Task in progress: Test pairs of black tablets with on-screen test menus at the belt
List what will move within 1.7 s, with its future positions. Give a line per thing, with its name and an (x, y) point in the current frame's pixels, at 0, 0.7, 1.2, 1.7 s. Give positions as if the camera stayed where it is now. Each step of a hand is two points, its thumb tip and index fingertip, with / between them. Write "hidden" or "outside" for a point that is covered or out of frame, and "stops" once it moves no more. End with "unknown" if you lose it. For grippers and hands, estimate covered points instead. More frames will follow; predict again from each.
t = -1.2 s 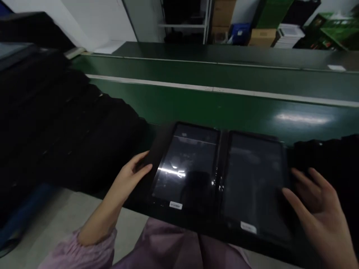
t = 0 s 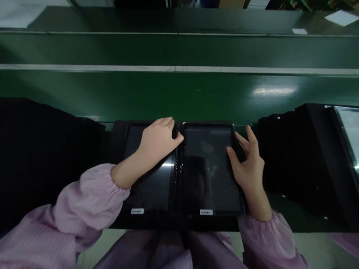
left hand: (177, 131)/(173, 122) (107, 167)/(117, 158) (110, 170)/(116, 157) (107, 146)/(88, 133)
right hand: (228, 146)/(246, 124) (240, 172)/(245, 160) (234, 171)/(237, 157) (214, 200)/(215, 211)

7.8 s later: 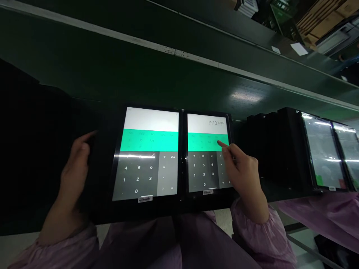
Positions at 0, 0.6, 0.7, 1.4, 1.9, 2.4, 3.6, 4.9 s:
right hand: (226, 148)/(231, 164) (166, 151)/(163, 147) (174, 149)/(169, 152) (145, 170)/(139, 162) (169, 151)/(164, 151) (177, 150)/(181, 169) (143, 172)/(140, 168) (165, 164)/(157, 167)

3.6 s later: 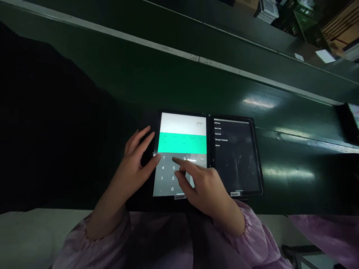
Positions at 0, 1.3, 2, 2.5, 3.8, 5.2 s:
left hand: (163, 149)/(155, 133) (161, 150)/(154, 131) (163, 151)/(154, 132) (161, 151)/(154, 132) (156, 129)/(154, 117) (156, 126)/(156, 109)
right hand: (178, 169)/(172, 165) (197, 164)/(189, 166) (195, 167)/(184, 165) (206, 152)/(202, 162) (242, 143)/(235, 149) (249, 171)/(248, 188)

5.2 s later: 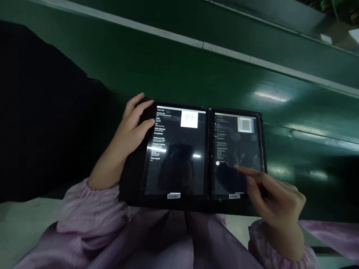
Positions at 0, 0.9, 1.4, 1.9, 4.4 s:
left hand: (152, 121)/(153, 102) (157, 113)/(154, 102) (156, 114)/(154, 102) (157, 123)/(147, 92) (126, 96)/(144, 103)
right hand: (251, 173)/(249, 192) (246, 133)/(238, 140) (242, 146)/(242, 162) (282, 150)/(278, 159) unknown

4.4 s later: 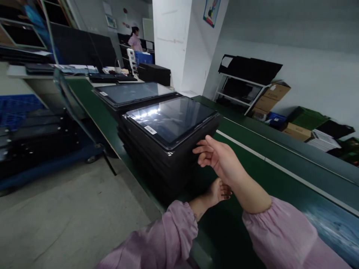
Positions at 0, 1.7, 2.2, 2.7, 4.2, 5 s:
black foam tray with two tablets: (154, 109) (198, 130) (238, 198) (266, 246) (251, 241) (270, 242)
right hand: (197, 129)/(196, 143) (253, 139)/(241, 147) unknown

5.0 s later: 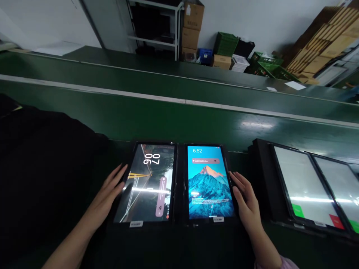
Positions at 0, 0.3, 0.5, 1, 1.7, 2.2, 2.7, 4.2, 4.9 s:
left hand: (121, 177)/(126, 163) (122, 173)/(127, 163) (137, 169)/(128, 157) (127, 166)/(128, 155) (130, 177)/(126, 161) (142, 204)/(111, 175) (133, 203)/(111, 175) (125, 208)/(121, 174) (124, 200)/(121, 171)
right hand: (234, 186)/(232, 175) (217, 197)/(216, 206) (214, 203)/(210, 213) (220, 197)/(214, 202) (224, 219)/(225, 237) (224, 211)/(225, 227) (214, 223)/(213, 239) (207, 216)/(197, 223) (223, 185)/(216, 184)

